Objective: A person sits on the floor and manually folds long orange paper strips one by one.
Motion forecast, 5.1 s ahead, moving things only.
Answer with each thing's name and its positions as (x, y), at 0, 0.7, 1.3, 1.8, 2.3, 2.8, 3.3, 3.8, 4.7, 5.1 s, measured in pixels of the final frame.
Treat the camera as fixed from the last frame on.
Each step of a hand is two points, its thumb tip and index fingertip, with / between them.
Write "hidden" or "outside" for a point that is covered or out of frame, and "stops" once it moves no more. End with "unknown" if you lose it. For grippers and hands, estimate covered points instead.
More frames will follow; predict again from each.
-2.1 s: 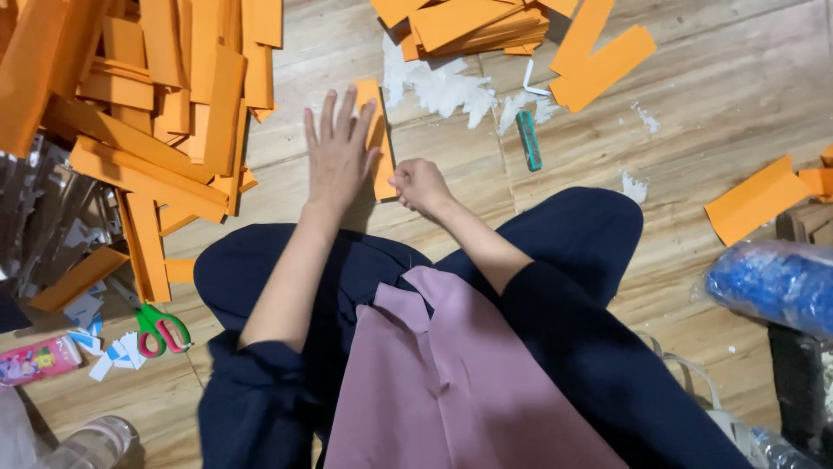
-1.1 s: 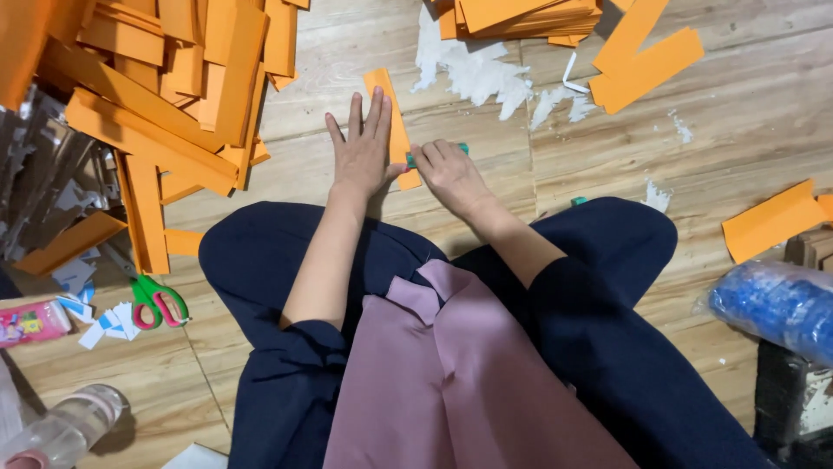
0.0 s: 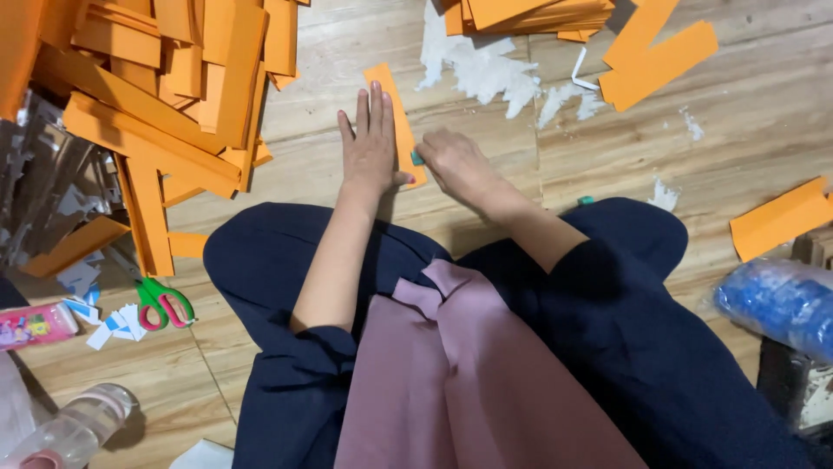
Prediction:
green flat creasing tool: (422, 156) (445, 144) (409, 111) (523, 153) (606, 171) stops
orange paper strip: (400, 125) (400, 127) (400, 124) (386, 146) hidden hidden hidden outside stops
left hand: (413, 181)/(385, 95) (412, 183)/(384, 98) (412, 183)/(383, 96) (383, 129)/(383, 121) unknown
right hand: (422, 159)/(423, 156) (421, 150)/(420, 147) (411, 121)/(415, 116) (524, 147)/(519, 145) (536, 121)/(548, 107) (532, 114)/(544, 107) (539, 85)/(561, 71) (470, 118)/(472, 117) (472, 124)/(470, 119) (478, 126)/(471, 126)

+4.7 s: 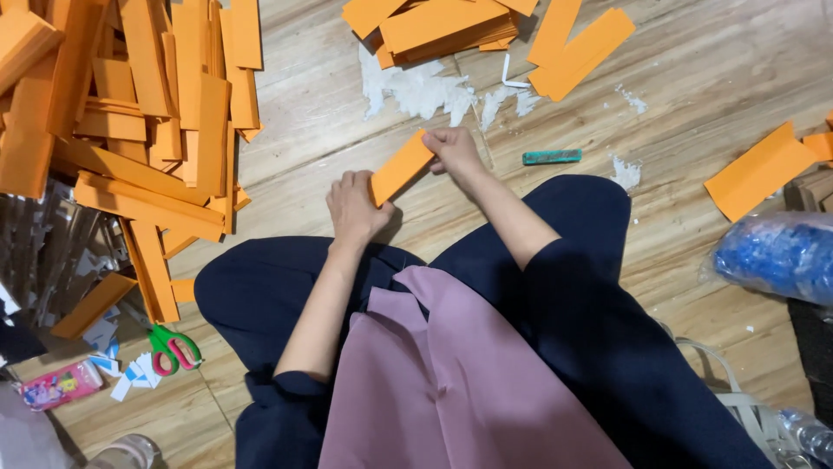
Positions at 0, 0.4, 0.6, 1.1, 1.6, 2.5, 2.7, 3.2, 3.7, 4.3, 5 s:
orange paper strip: (401, 167) (391, 160) (373, 173) (387, 158) (368, 181) (367, 174) (368, 173) (285, 178) (372, 167) (385, 156) (383, 173)
thin bunch of orange paper strips: hidden hidden hidden hidden hidden hidden (410, 156) (453, 14) (451, 35) stops
left hand: (384, 209)/(371, 180) (377, 185)/(336, 146) (347, 197)/(319, 174) (352, 180)/(348, 171) (409, 153)/(398, 169) (408, 160)/(399, 167) (399, 163)/(393, 164) (274, 207)/(268, 211) (394, 191)/(381, 169) (360, 175)/(360, 172) (360, 177)/(357, 182)
right hand: (421, 143)/(420, 139) (421, 142)/(417, 144) (424, 158)/(414, 151) (426, 154)/(425, 143) (414, 145)/(411, 160) (412, 149)/(410, 162) (408, 151)/(409, 159) (507, 17)/(519, 17) (417, 152)/(402, 149) (402, 156)/(392, 137) (386, 163)/(391, 164)

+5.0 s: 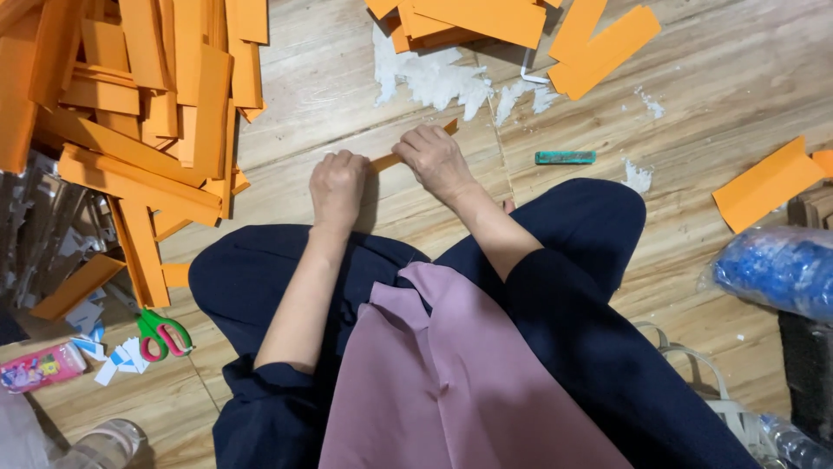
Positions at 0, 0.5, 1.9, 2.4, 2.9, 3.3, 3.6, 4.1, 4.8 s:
orange paper strip: (391, 159) (407, 153) (395, 153) (418, 147) (418, 148) (407, 152) (419, 151) (420, 152) (407, 146)
left hand: (366, 161)/(363, 166) (374, 178)/(370, 183) (362, 176)/(358, 176) (407, 168)/(400, 168) (406, 165)/(401, 166) (416, 162)/(419, 163) (425, 159)/(420, 162) (426, 154)/(416, 155) (417, 157)/(414, 156)
right hand: (395, 149)/(400, 150) (403, 166)/(411, 172) (405, 159)/(408, 160) (424, 167)/(428, 157) (425, 158)/(432, 156) (438, 155)/(434, 155) (444, 148)/(448, 151) (448, 146)/(453, 147) (453, 137)/(459, 138)

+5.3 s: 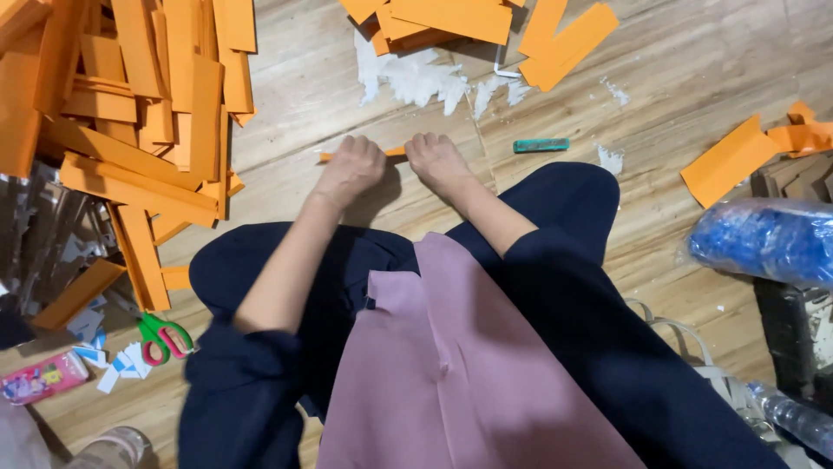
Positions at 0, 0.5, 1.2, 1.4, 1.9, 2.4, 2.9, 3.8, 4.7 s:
green flat creasing tool: (541, 145) (541, 145) (425, 140) (381, 166) (355, 86) (351, 122) (396, 196) (362, 86) (373, 115)
orange paper strip: (391, 152) (355, 146) (353, 139) (353, 142) (349, 140) (353, 141) (353, 146) (358, 144) (357, 137)
left hand: (373, 158)/(372, 156) (373, 161)/(357, 123) (380, 185)/(346, 115) (379, 187)/(342, 114) (378, 185)/(332, 113) (378, 186)/(334, 113) (374, 195)/(335, 114) (350, 145)/(349, 117) (378, 176)/(337, 113)
right hand: (417, 154)/(417, 152) (385, 181)/(393, 179) (433, 154)/(428, 139) (387, 164)/(384, 162) (355, 91)/(342, 89) (359, 126)/(354, 120) (402, 193)/(401, 193) (365, 94)/(366, 81) (357, 125)/(354, 121)

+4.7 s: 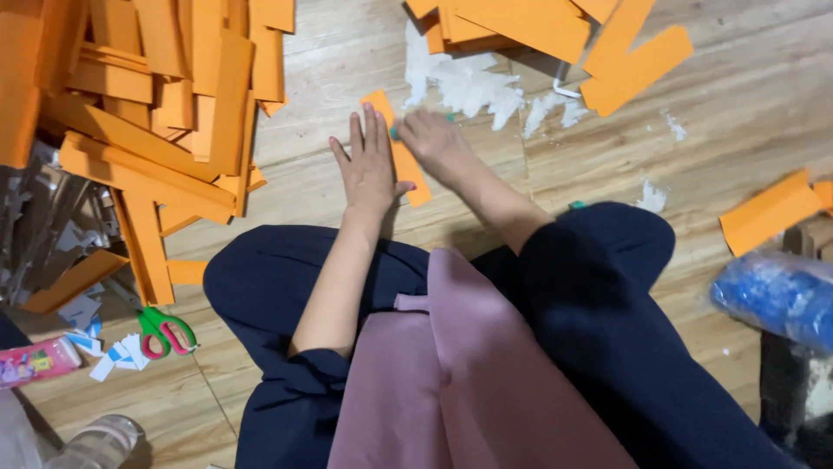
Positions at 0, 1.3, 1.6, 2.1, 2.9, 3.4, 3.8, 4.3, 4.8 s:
green flat creasing tool: (419, 125) (638, 181) stops
orange paper strip: (401, 151) outside outside outside hidden hidden hidden hidden hidden
thin bunch of orange paper strips: (523, 22) (504, 13) (428, 119) (417, 143) (412, 165) (421, 149) (438, 157) (437, 156) (413, 188)
left hand: (414, 189)/(379, 117) (169, 63)/(161, 60) (325, 94)/(323, 119) (389, 157)/(388, 148) (400, 159)/(392, 141) (396, 156)/(392, 164) (396, 184)/(395, 189) (400, 180)/(394, 184) (378, 186)/(378, 177)
right hand: (401, 135)/(397, 130) (566, 55)/(555, 4) (477, 124)/(465, 100) (456, 147)/(456, 143) (428, 161)/(432, 157) (428, 153)/(441, 151) (431, 174)/(437, 181) (424, 172)/(432, 172) (430, 190)/(462, 156)

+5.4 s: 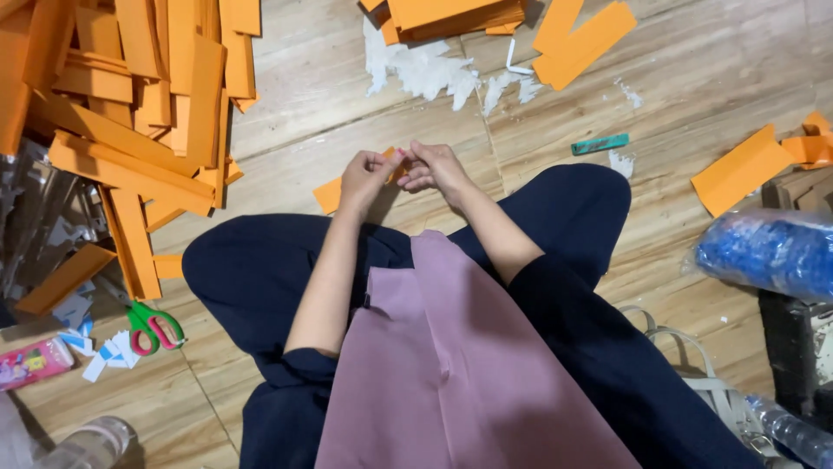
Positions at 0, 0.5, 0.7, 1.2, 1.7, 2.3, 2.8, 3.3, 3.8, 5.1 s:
thin bunch of orange paper strips: (394, 162) (391, 164) (391, 165) (390, 165) (391, 162) (457, 2) (457, 2) (457, 2) (457, 2) hidden
orange paper strip: hidden hidden hidden hidden (351, 182) (346, 132) (385, 141) (394, 143) (385, 154) (387, 147)
left hand: (402, 158)/(388, 163) (397, 161)/(386, 165) (393, 164)/(385, 165) (391, 164)/(384, 165) (381, 169)/(378, 170) (365, 170)/(367, 166) (355, 148)/(350, 114) (365, 160)/(375, 152) (365, 159)/(365, 158) (359, 170)/(359, 169)
right hand: (409, 145)/(398, 158) (402, 155)/(395, 162) (401, 156)/(393, 162) (402, 154)/(392, 160) (395, 161)/(392, 158) (433, 69)/(438, 72) (421, 131)/(415, 130) (384, 140)/(385, 138) (393, 152)/(397, 146) (405, 151)/(396, 157)

